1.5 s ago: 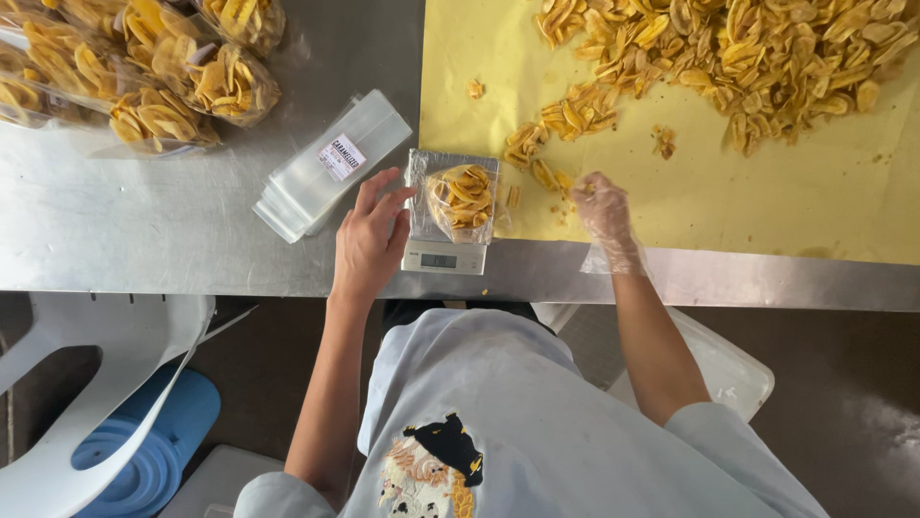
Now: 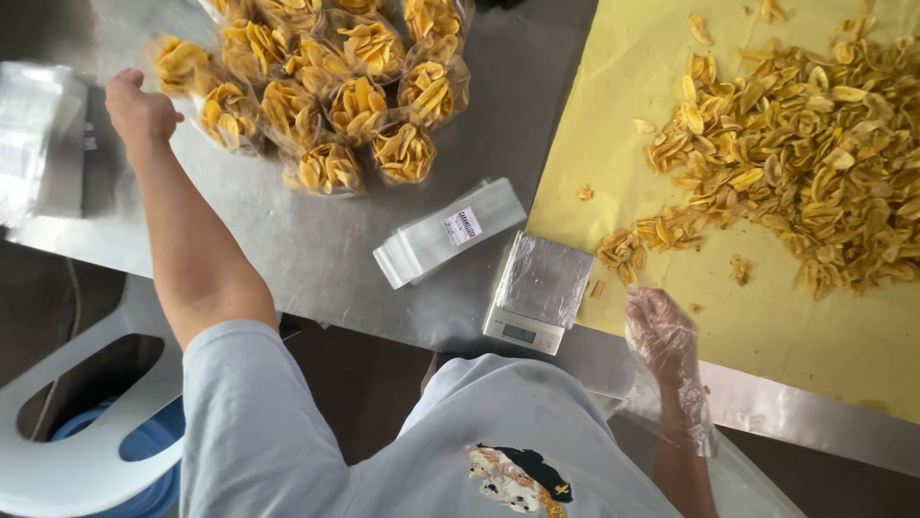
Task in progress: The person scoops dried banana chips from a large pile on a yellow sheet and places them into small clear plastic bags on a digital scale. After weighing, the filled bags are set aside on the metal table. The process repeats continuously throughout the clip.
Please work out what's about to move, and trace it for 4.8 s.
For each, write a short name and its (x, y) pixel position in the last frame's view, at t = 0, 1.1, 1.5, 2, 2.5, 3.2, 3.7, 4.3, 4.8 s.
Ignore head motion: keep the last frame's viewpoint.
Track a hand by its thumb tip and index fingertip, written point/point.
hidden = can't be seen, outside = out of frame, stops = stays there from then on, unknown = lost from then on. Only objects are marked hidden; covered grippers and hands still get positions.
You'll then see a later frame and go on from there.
clear plastic bag of banana chips: (178, 66) (218, 74) (218, 74) (218, 74) hidden hidden hidden hidden hidden
clear plastic bag with white label: (453, 230) (453, 230) (457, 230) (469, 233) (582, 199) (755, 248) (708, 271) (583, 206) (583, 198)
left hand: (145, 84)/(111, 51) (478, 237)/(485, 202) (480, 234)/(499, 223) (507, 223)/(499, 231) (605, 257)/(601, 255) (637, 286)/(667, 269) (643, 309)/(669, 304) (499, 239)/(515, 208) (499, 249)/(517, 196)
right hand: (628, 304)/(631, 291) (598, 331)/(604, 316) (592, 333)/(598, 318) (569, 279)/(562, 265) (571, 261)/(566, 249) (676, 241)/(694, 231) (616, 283)/(631, 265) (633, 250)/(641, 227) (630, 188)/(639, 162)

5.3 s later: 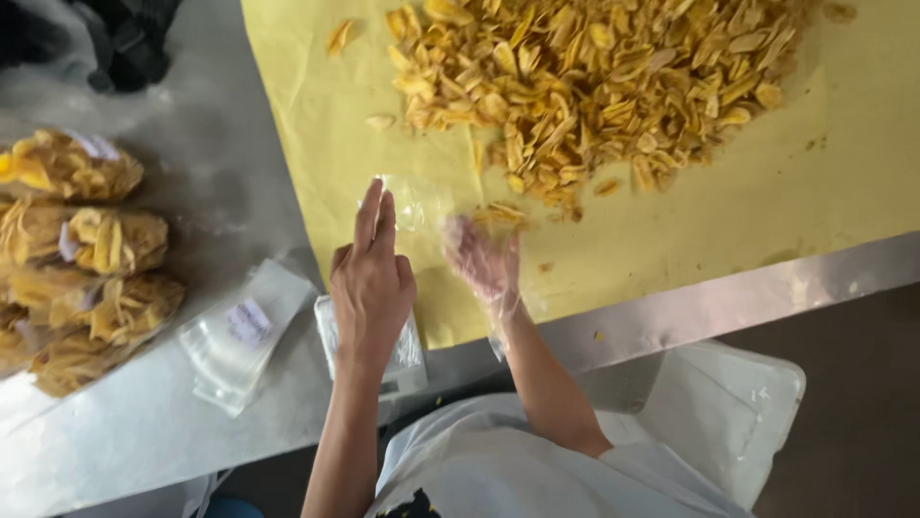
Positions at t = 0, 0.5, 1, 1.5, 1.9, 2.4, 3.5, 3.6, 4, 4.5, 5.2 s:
clear plastic bag with white label: (407, 209) (500, 164) (520, 146) (552, 157) (528, 169) (511, 169) (454, 264) (423, 302) (369, 307) (372, 316) (378, 322)
handful of dried banana chips: hidden (579, 120) (651, 136) hidden hidden hidden hidden hidden hidden hidden hidden
small bunch of dried banana chips: hidden hidden hidden hidden hidden hidden hidden hidden (558, 95) (577, 187) (488, 264)
left hand: (387, 261)/(384, 197) (483, 194)/(483, 139) (537, 178)/(529, 106) (543, 179)/(549, 103) (517, 204)/(518, 134) (516, 203)/(508, 135) (440, 321)/(454, 263) (401, 351)/(416, 298) (343, 348)/(347, 298) (360, 333)/(359, 303) (332, 336)/(331, 320)
right hand: (520, 222)/(462, 215) (614, 128)/(579, 97) (686, 148)/(669, 106) (659, 200)/(645, 175) (626, 164)/(609, 155) (648, 60)/(611, 38) (583, 154)/(587, 140) (563, 133)/(581, 108) (547, 119)/(540, 99) (577, 196)/(575, 177) (479, 272)/(477, 250)

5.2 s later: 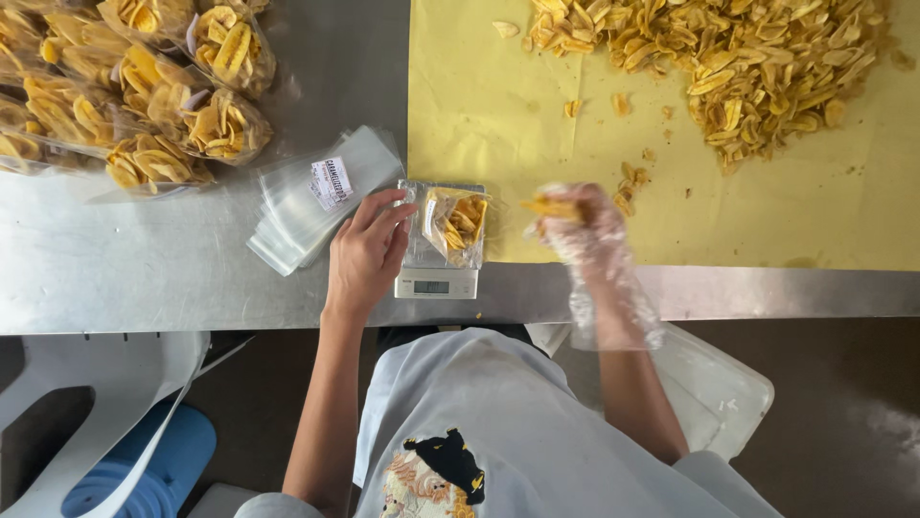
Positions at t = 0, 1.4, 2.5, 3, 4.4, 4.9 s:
clear plastic bag with white label: (456, 223) (449, 230) (460, 213) (455, 218) outside outside
small bunch of dried banana chips: (558, 209) (536, 215) hidden hidden hidden hidden
left hand: (406, 224)/(412, 207) (421, 219)/(429, 204) (417, 218)/(424, 204) (432, 216)/(442, 200) outside outside
right hand: (546, 214)/(551, 192) (540, 206)/(547, 187) (611, 212)/(651, 163) (603, 212)/(611, 205) (555, 227)/(552, 217) (532, 219)/(529, 205)

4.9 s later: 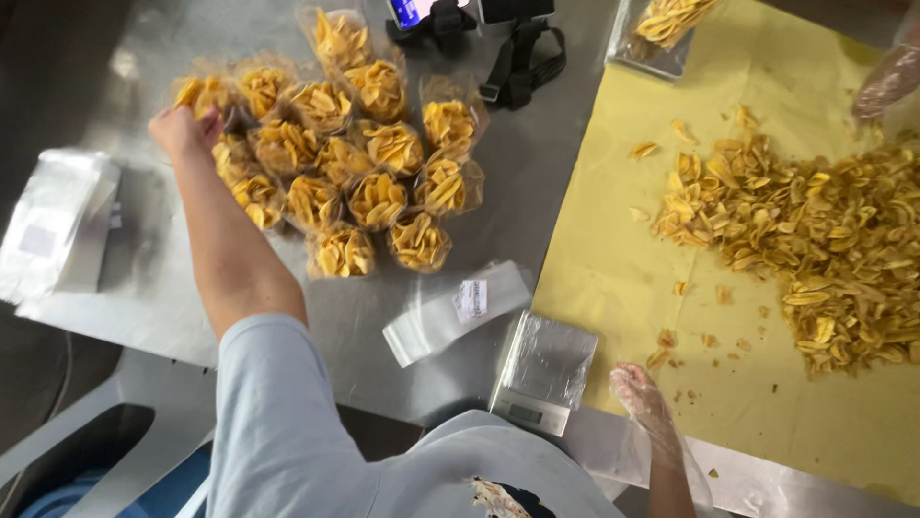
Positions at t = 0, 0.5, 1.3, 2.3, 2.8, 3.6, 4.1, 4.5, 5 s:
clear plastic bag with white label: (208, 98) (253, 96) (253, 96) (253, 96) (253, 96) (253, 96) (253, 96) (253, 96) hidden
clear plastic bag with white label: (463, 307) (463, 307) (463, 307) (473, 284) (478, 290) (479, 296) (492, 289) (580, 365) (662, 330)
left hand: (179, 101)/(171, 97) (454, 279)/(476, 269) (500, 299)/(493, 282) (521, 269)/(506, 267) (497, 267)/(512, 264) (495, 261)/(506, 252) (516, 260)/(516, 261) (574, 328)/(577, 322) (609, 382)/(638, 380)
right hand: (614, 371)/(611, 357) (623, 390)/(625, 371) (622, 401)/(626, 387) (617, 404)/(622, 390) (612, 373)/(618, 352) (590, 347)/(593, 322) (585, 355)/(588, 337) (608, 323)/(602, 314) (637, 315)/(634, 294)

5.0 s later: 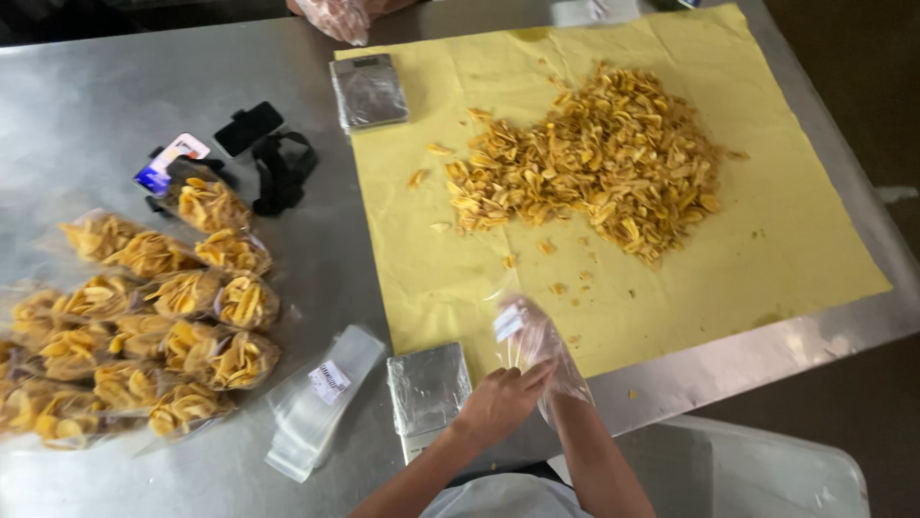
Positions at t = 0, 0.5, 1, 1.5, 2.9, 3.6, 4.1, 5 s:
clear plastic bag with white label: (512, 325) (540, 328) (532, 259) (565, 235) (574, 232) (572, 227) (571, 232) (495, 308)
handful of dried banana chips: hidden hidden hidden hidden hidden (621, 217) (582, 212) hidden
left hand: (523, 388)/(543, 369) (546, 387)/(565, 367) (523, 276)/(524, 236) (558, 251)/(556, 215) (568, 243)/(565, 212) (570, 245)/(556, 210) (564, 252)/(554, 214) (488, 328)/(484, 283)
right hand: (525, 316)/(514, 301) (540, 309)/(528, 299) (670, 294)/(654, 297) (630, 202)/(613, 194) (728, 259)/(715, 256) (644, 202)/(627, 195) (615, 212)/(597, 200) (572, 236)/(578, 234)

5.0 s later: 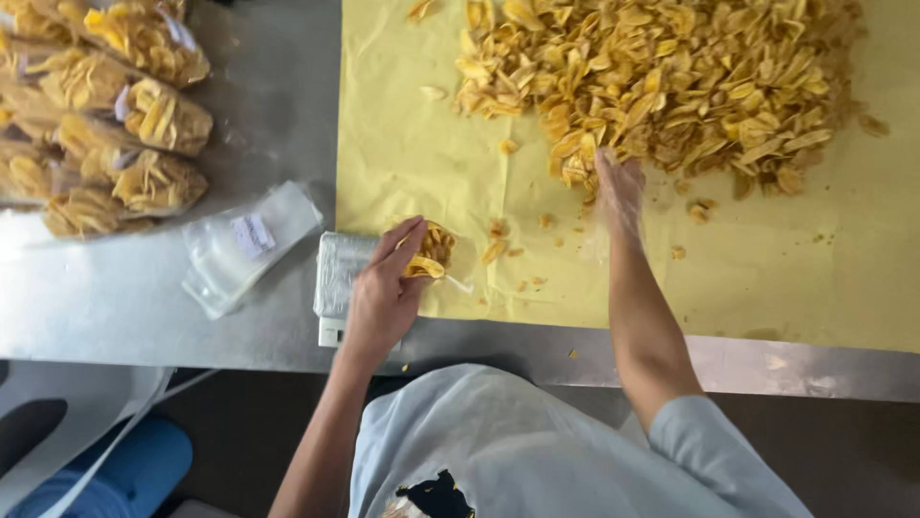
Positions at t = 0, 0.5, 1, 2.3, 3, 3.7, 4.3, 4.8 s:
clear plastic bag with white label: (427, 253) (375, 287) (362, 269) (364, 290) outside outside outside outside
small bunch of dried banana chips: hidden (585, 152) (572, 171) (524, 221) hidden hidden hidden hidden
left hand: (409, 273)/(424, 216) (348, 315)/(357, 263) (338, 309)/(348, 277) (314, 312)/(321, 283) outside outside (341, 234)/(338, 216) (346, 229)/(330, 213)
right hand: (598, 156)/(609, 153) (568, 165)/(621, 142) (569, 190)/(574, 172) (519, 228)/(548, 206) (522, 241)/(559, 219) (510, 273)/(533, 254) (503, 295)/(514, 273) (505, 315)/(512, 301)

